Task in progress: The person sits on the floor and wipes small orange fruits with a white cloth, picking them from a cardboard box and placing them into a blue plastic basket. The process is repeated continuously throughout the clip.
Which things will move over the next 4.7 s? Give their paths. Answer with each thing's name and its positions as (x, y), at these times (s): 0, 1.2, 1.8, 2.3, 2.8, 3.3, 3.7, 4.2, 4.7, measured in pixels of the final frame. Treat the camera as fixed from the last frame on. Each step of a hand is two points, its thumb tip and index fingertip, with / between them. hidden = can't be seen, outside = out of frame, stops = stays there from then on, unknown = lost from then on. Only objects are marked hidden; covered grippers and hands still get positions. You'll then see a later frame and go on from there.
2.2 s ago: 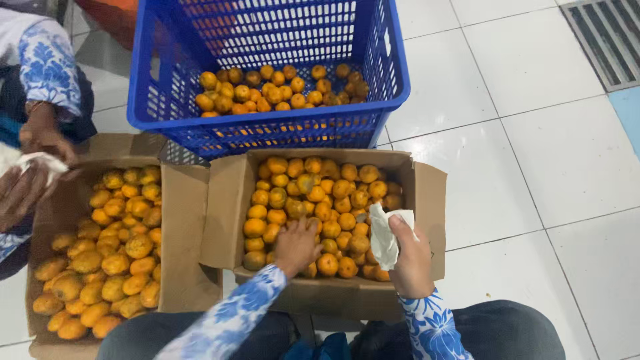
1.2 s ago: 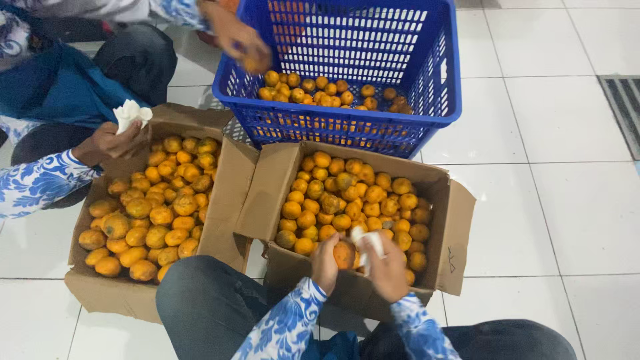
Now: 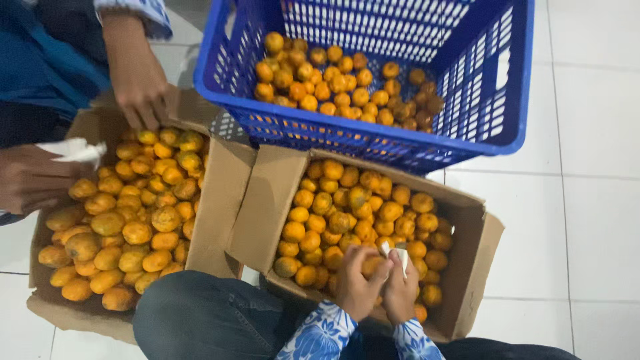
white cloth: (397, 258) (440, 278) (409, 272) (403, 263) (383, 268) (377, 265) (381, 279) (422, 286) (451, 289)
small orange fruit: hidden hidden hidden (364, 251) (359, 261) (363, 264) (366, 266) (381, 181) hidden
left hand: (385, 267)/(375, 259) (376, 191)/(369, 179) (356, 245)/(352, 236) (378, 255)/(368, 234) (374, 266)/(367, 248) (360, 254)/(363, 257) (356, 257)/(367, 255) (389, 179)/(376, 162) (406, 188)/(401, 189)
right hand: (395, 251)/(385, 255) (461, 268)/(444, 260) (430, 261)/(410, 252) (423, 253)/(405, 245) (388, 266)/(381, 257) (374, 265)/(370, 263) (393, 261)/(375, 257) (447, 277)/(423, 267) (478, 284)/(456, 270)

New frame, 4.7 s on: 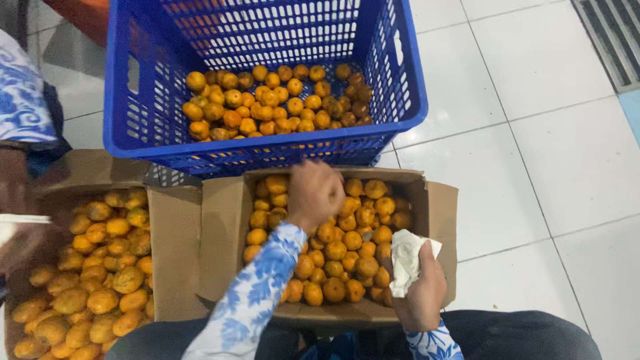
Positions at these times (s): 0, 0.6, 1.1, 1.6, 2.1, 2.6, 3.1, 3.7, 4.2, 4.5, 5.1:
white cloth: (408, 260) (400, 250) (351, 244) (375, 276) (393, 246) (432, 250) (339, 230) (363, 251) (361, 270) (410, 221) (447, 231)
small orange fruit: hidden (347, 222) (341, 257) (370, 242) hidden hidden hidden hidden hidden hidden hidden
small orange fruit: hidden hidden hidden hidden hidden hidden hidden (351, 237) (357, 222) (334, 110) hidden
left hand: (339, 176)/(335, 179) (363, 226)/(353, 209) (335, 243)/(334, 232) (380, 246)/(362, 217) (347, 113)/(330, 97) (378, 229)/(366, 202) (327, 214)/(330, 208) (357, 246)/(340, 225) (369, 204)/(355, 199) (353, 109)/(334, 96) (399, 214)/(401, 198)
right hand: (430, 248)/(410, 240) (413, 235)/(399, 231) (348, 244)/(342, 247) (376, 240)/(363, 240) (409, 229)/(388, 226) (456, 241)/(434, 228) (339, 227)/(336, 229) (361, 229)/(351, 233) (369, 230)/(346, 235) (428, 207)/(405, 201) (472, 216)/(448, 206)

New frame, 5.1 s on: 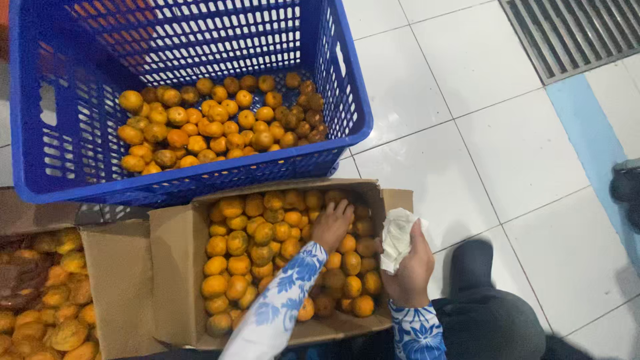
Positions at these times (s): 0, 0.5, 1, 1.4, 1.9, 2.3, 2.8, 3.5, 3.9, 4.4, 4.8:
white cloth: (399, 238) (353, 249) (342, 257) (348, 263) (340, 268) (336, 261) (378, 243) (387, 240) (358, 248) (330, 251) (324, 251)
small orange fruit: hidden (325, 263) (319, 261) (327, 257) (306, 258) (325, 272) (230, 132) hidden hidden hidden hidden
small orange fruit: hidden hidden hidden hidden hidden hidden hidden hidden (321, 266) (320, 267) (284, 211)
left hand: (356, 223)/(357, 206) (337, 272)/(323, 242) (313, 257)/(320, 247) (325, 255)/(318, 242) (310, 257)/(307, 236) (325, 267)/(320, 254) (246, 125)/(240, 128) (324, 261)/(323, 237) (332, 271)/(322, 246) (310, 252)/(317, 251) (307, 253)/(308, 245)
right hand: (421, 221)/(398, 213) (358, 234)/(343, 239) (339, 257)/(330, 256) (352, 253)/(334, 251) (354, 244)/(331, 248) (333, 258)/(325, 259) (388, 233)/(373, 224) (394, 239)/(392, 226) (373, 234)/(361, 229) (334, 249)/(331, 240) (328, 247)/(331, 237)

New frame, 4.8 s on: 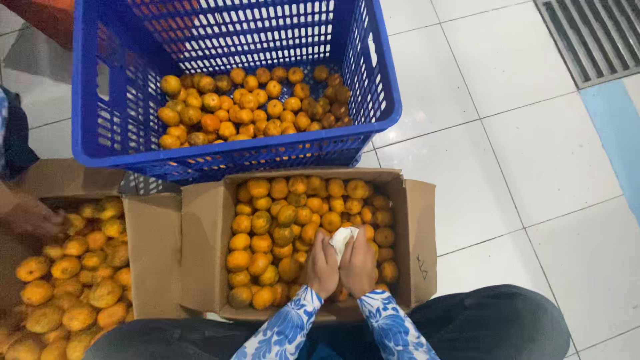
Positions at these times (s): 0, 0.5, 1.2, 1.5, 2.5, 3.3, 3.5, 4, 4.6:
white cloth: (343, 240) (378, 267) (460, 274) (451, 268) (342, 222) (330, 246) (335, 239) (325, 234) (402, 224)
small orange fruit: (308, 195) (263, 113) hidden hidden hidden hidden hidden hidden hidden
small orange fruit: hidden hidden hidden hidden (329, 240) (315, 230) (316, 234) (305, 179) (287, 92)
left hand: (327, 241)/(328, 233) (280, 106)/(259, 106) (341, 227)/(341, 209) (365, 239)/(365, 215) (321, 222)/(335, 224) (302, 221)/(311, 213) (319, 219)/(312, 205) (330, 209)/(317, 200) (304, 109)/(287, 90)
right hand: (348, 236)/(351, 227) (375, 245)/(357, 252) (465, 283)/(457, 239) (452, 280)/(463, 233) (348, 227)/(346, 219) (332, 237)/(323, 220) (334, 227)/(325, 215) (317, 222)/(309, 218) (408, 215)/(403, 205)

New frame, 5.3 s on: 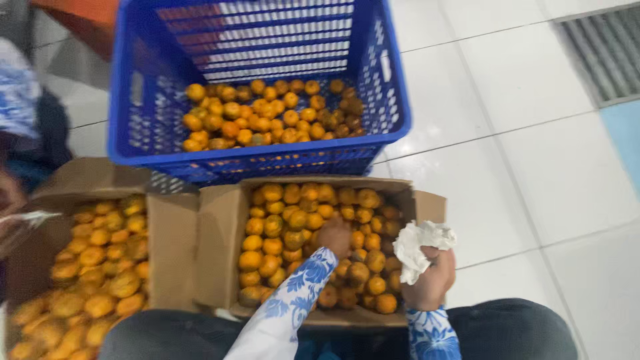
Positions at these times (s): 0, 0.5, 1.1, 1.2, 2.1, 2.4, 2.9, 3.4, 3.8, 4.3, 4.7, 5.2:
white cloth: (418, 247) (339, 245) (346, 243) (344, 247) (403, 250) (456, 259) (413, 246) (365, 243) (342, 269) (363, 248) (336, 263) (402, 257)
small orange fruit: hidden (326, 257) (329, 253) (330, 257) (299, 109) hidden hidden hidden hidden hidden hidden hidden
small orange fruit: hidden hidden hidden hidden hidden hidden hidden (348, 261) (347, 258) (345, 255) (326, 253) (314, 107)
left hand: (351, 248)/(345, 228) (308, 240)/(321, 231) (336, 246)/(331, 240) (334, 245)/(326, 239) (323, 117)/(302, 101) (377, 211)/(378, 195) (371, 200)/(369, 204) (340, 243)/(347, 232) (336, 247)/(331, 235) (349, 249)/(350, 242) (324, 245)/(335, 246) (328, 124)/(307, 104)
right hand: (428, 247)/(425, 228) (340, 252)/(339, 240) (346, 239)/(339, 230) (344, 242)/(335, 233) (413, 243)/(401, 239) (454, 257)/(449, 257) (419, 243)/(414, 230) (370, 243)/(364, 236) (347, 257)/(342, 250) (367, 241)/(360, 230) (344, 255)/(340, 247) (406, 254)/(400, 240)

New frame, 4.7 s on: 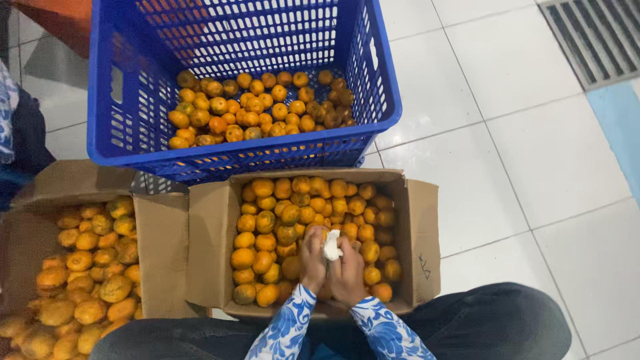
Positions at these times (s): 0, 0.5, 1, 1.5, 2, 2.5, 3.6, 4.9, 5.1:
white cloth: (332, 245) (397, 236) (427, 232) (418, 237) (396, 229) (341, 231) (340, 251) (398, 232) (396, 233)
small orange fruit: (322, 236) (303, 88) hidden hidden hidden hidden hidden hidden hidden
left hand: (319, 229)/(330, 229) (318, 105)/(296, 85) (325, 192)/(323, 190) (358, 280)/(357, 249) (361, 262)/(352, 250) (323, 227)/(329, 232) (330, 225)/(329, 226) (376, 263)/(373, 238) (383, 254)/(375, 232)
right hand: (340, 237)/(335, 230) (400, 232)/(395, 220) (405, 231)/(423, 233) (402, 239)/(415, 237) (402, 225)/(393, 214) (341, 234)/(330, 234) (335, 239)/(324, 237) (400, 225)/(395, 222) (392, 225)/(388, 219)

